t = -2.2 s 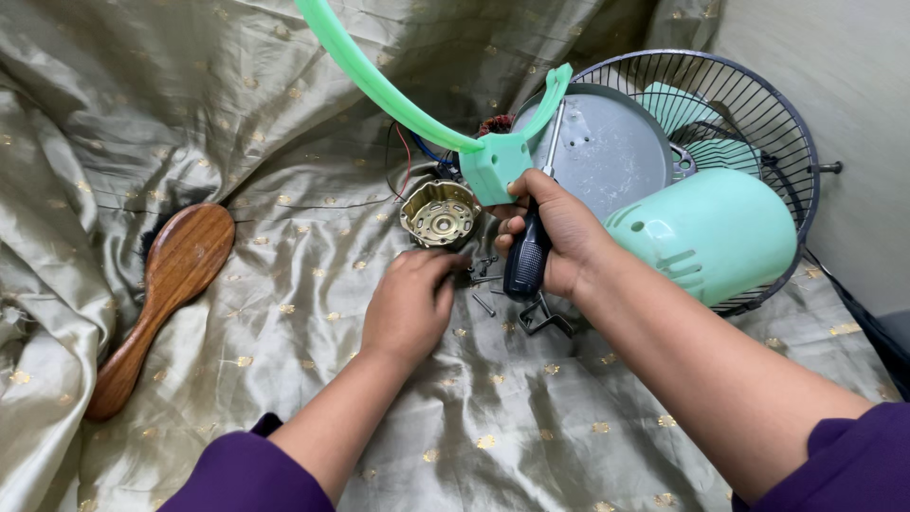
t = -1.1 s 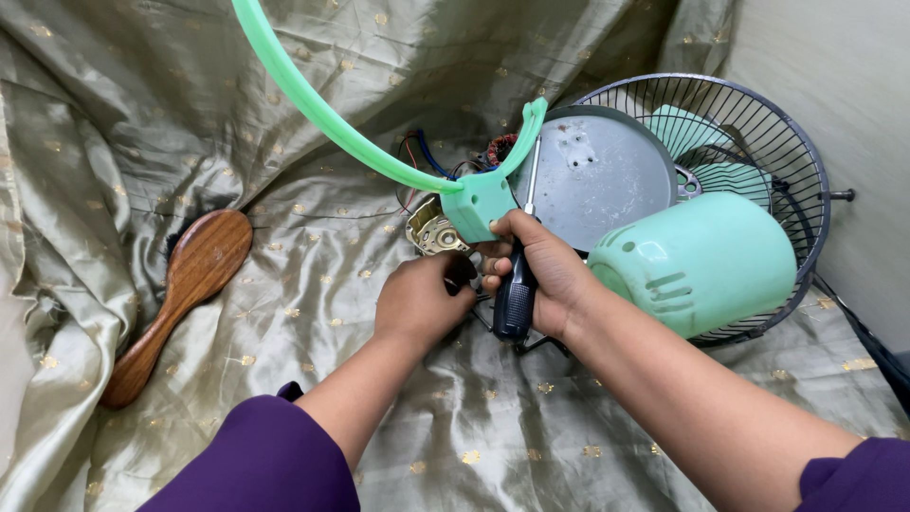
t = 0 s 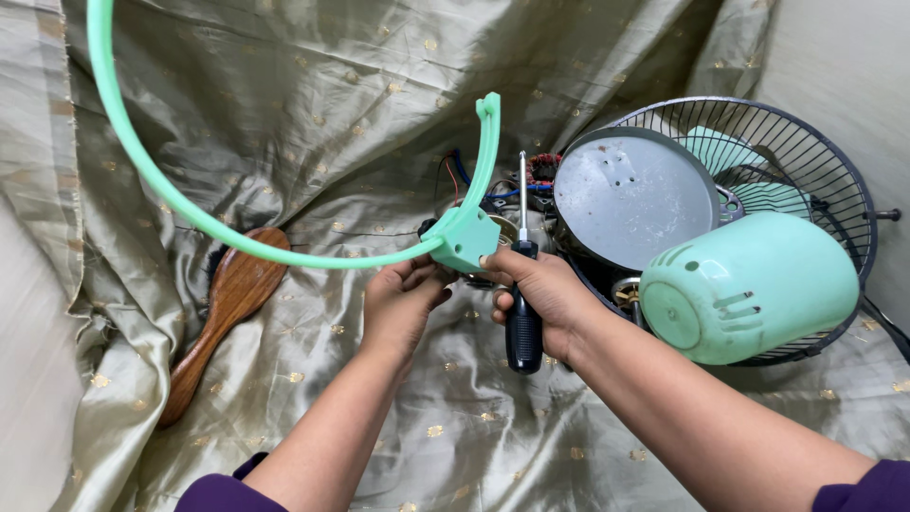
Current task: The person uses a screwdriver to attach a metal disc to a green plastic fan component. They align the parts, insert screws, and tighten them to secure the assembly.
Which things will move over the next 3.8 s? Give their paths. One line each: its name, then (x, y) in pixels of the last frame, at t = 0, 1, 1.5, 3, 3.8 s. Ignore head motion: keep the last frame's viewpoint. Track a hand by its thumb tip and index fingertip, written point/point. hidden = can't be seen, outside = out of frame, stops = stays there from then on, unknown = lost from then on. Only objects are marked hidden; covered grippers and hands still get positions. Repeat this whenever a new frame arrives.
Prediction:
green U-shaped plastic fan bracket: (462, 238) (435, 256) (442, 252) (456, 249) (444, 240)
black-handled screwdriver: (523, 284) (501, 301) (504, 302) (517, 297) (505, 289)
black plastic knob: (428, 229) (408, 250) (409, 250) (429, 236) (421, 226)
left hand: (441, 276)/(446, 252) (447, 276)/(419, 276) (448, 281)/(418, 284) (462, 273)/(433, 271) (446, 262)/(426, 247)
right hand: (487, 256)/(495, 264) (455, 276)/(462, 286) (469, 278)/(475, 281) (467, 278)/(483, 281) (474, 284)/(477, 273)

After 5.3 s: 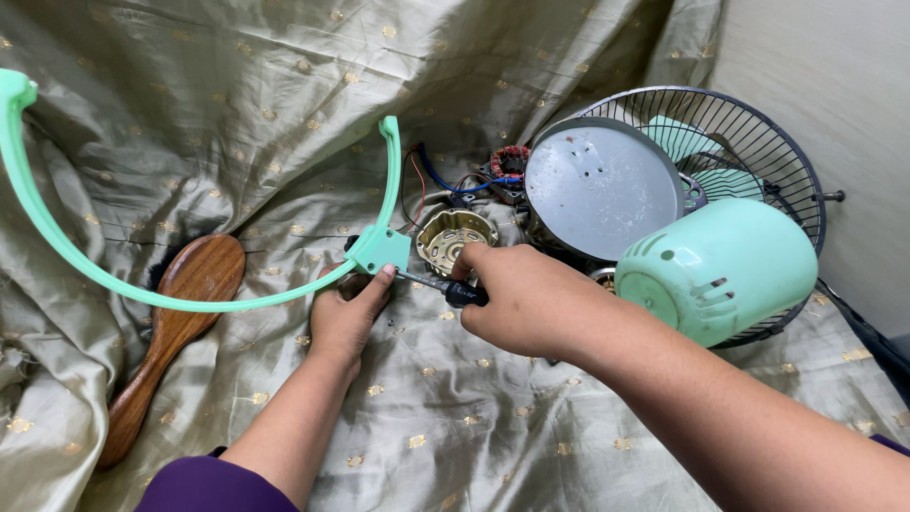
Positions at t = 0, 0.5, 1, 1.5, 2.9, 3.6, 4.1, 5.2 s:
right hand: (470, 314)/(466, 275) (475, 306)/(470, 274) (507, 308)/(477, 270) (471, 312)/(494, 313) (461, 300)/(499, 310) (462, 294)/(482, 290) (489, 304)/(491, 271) (473, 293)/(501, 296)

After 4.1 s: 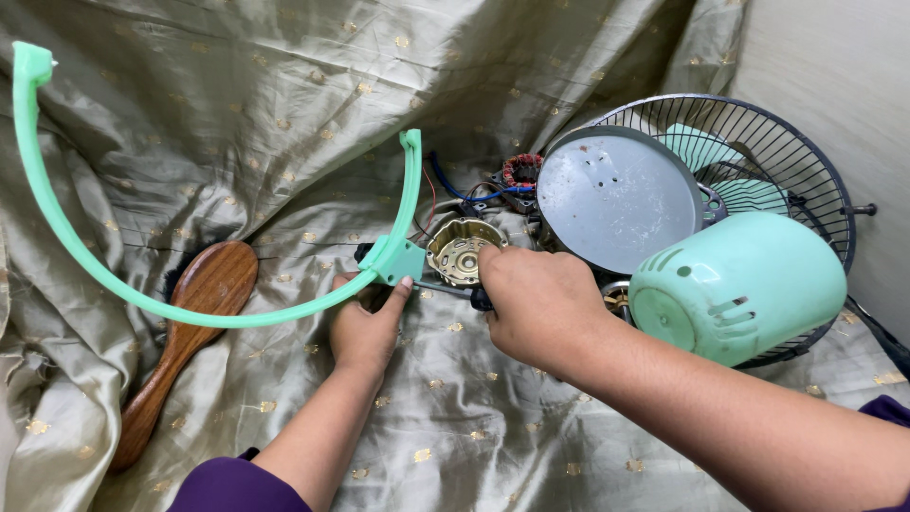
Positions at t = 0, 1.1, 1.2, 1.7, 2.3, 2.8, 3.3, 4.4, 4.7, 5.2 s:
black-handled screwdriver: (478, 297) (478, 294) (487, 299) (489, 290) (484, 299) (483, 299) (485, 289) (482, 287) (479, 276) (479, 290)
right hand: (501, 315)/(503, 282) (485, 303)/(513, 306) (482, 338)/(496, 282) (492, 307)/(513, 294) (504, 308)/(502, 282) (477, 328)/(511, 308) (485, 311)/(521, 306) (494, 308)/(501, 269) (479, 291)/(508, 279) (495, 306)/(489, 260)

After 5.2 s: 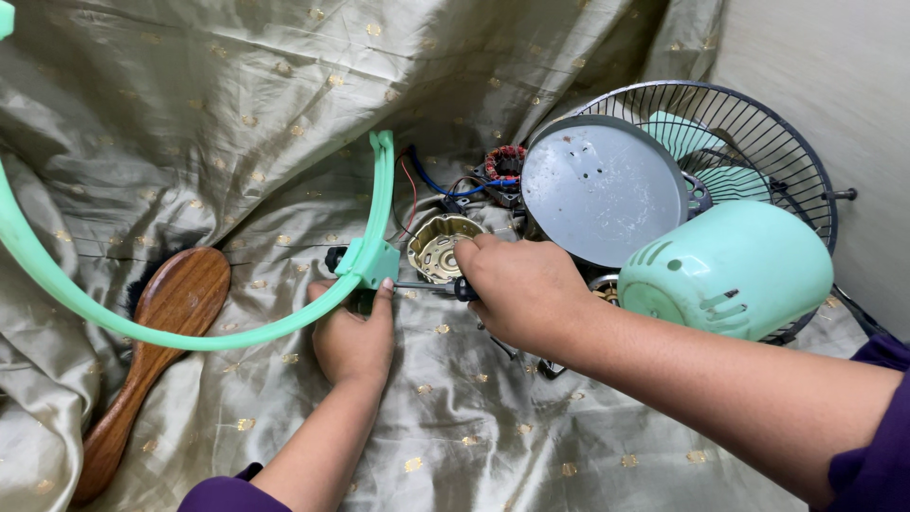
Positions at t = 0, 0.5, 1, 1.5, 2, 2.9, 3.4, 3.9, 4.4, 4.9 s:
black-handled screwdriver: (464, 289) (457, 284) (465, 275) (460, 283) (467, 281) (463, 272) (471, 271) (476, 272) (470, 272) (465, 279)
right hand: (481, 304)/(473, 258) (464, 304)/(481, 279) (479, 290)/(485, 267) (496, 288)/(477, 260) (463, 291)/(488, 285) (465, 292)/(486, 268) (489, 286)/(482, 254) (469, 297)/(485, 268) (468, 295)/(484, 265) (490, 282)/(469, 252)

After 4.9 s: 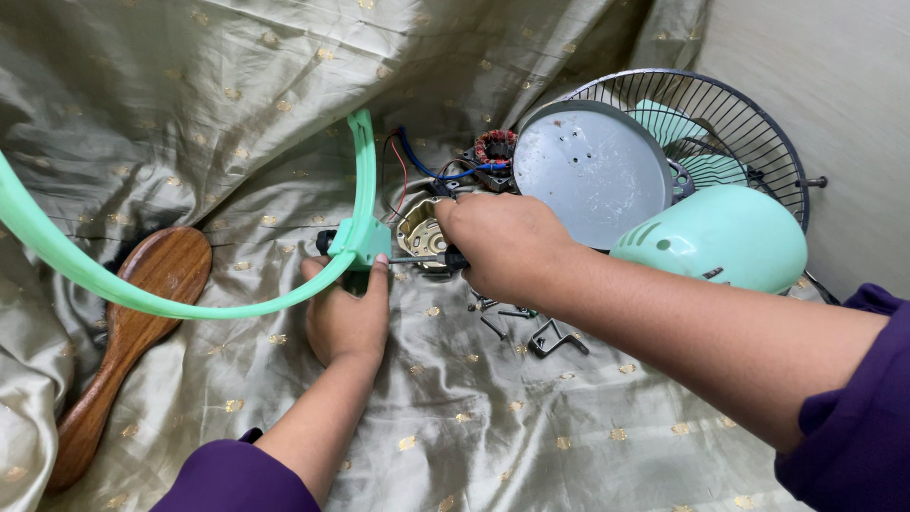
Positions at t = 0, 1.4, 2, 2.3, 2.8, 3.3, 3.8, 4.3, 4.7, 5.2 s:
green U-shaped plastic fan bracket: (361, 242) (362, 243) (370, 244) (371, 243) (349, 237) (353, 233) (355, 237) (358, 243) (343, 235) (379, 230)
black-handled screwdriver: (455, 257) (458, 251) (458, 267) (463, 269) (460, 285) (456, 285) (459, 279) (459, 274) (466, 288) (482, 296)
black plastic knob: (326, 242) (330, 241) (339, 236) (341, 230) (318, 234) (322, 236) (326, 239) (327, 241) (310, 236) (349, 216)
left hand: (381, 260)/(332, 270) (382, 262)/(335, 270) (386, 267)/(340, 258) (386, 266)/(340, 251) (364, 255)/(334, 247) (352, 252)/(355, 254) (354, 255)/(358, 256) (361, 258)/(355, 254) (359, 248)/(326, 243) (394, 257)/(346, 242)
right hand: (479, 260)/(459, 230) (486, 245)/(465, 221) (458, 302)/(474, 253) (481, 274)/(466, 245) (454, 305)/(465, 279) (460, 293)/(457, 268) (463, 301)/(454, 266) (474, 291)/(454, 259) (459, 298)/(453, 276) (476, 314)/(479, 280)

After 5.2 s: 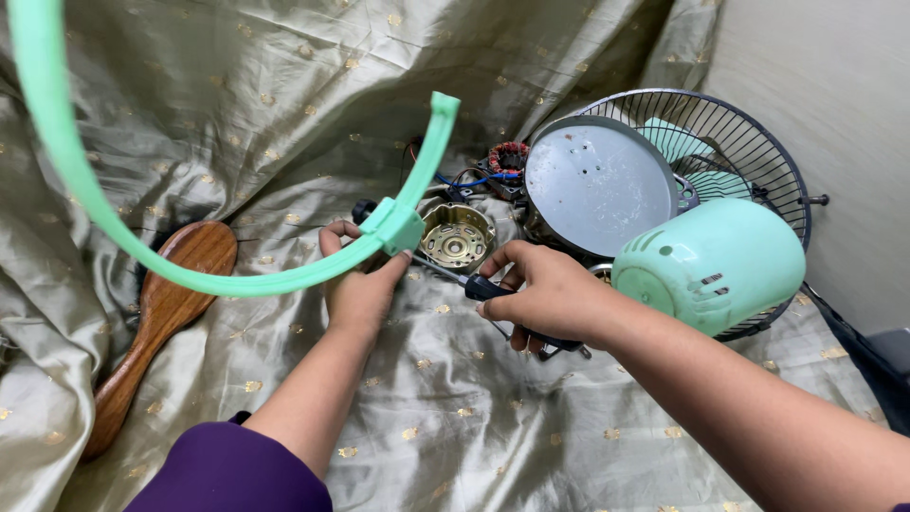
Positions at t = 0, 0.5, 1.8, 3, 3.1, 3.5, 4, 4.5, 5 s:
black-handled screwdriver: (491, 293) (494, 278) (485, 268) (470, 258) (470, 259) (481, 257) (483, 250) (483, 255) (474, 260)
black plastic knob: (364, 212) hidden (368, 225) (363, 220) (363, 221) (365, 224) (359, 231) (354, 231) (350, 230)
left hand: (406, 253)/(360, 237) (404, 242)/(402, 242) (407, 247)/(405, 246) (406, 247)/(394, 245) (407, 246)/(397, 245) (408, 249)/(393, 245) (406, 248)/(399, 252) (400, 247)/(395, 258) (394, 245)/(388, 255)
right hand: (483, 310)/(487, 278) (487, 295)/(495, 262) (506, 287)/(492, 252) (484, 267)/(505, 270) (480, 273)/(506, 275) (497, 269)/(504, 243) (485, 259)/(509, 249) (496, 266)/(504, 244) (473, 273)/(503, 268)

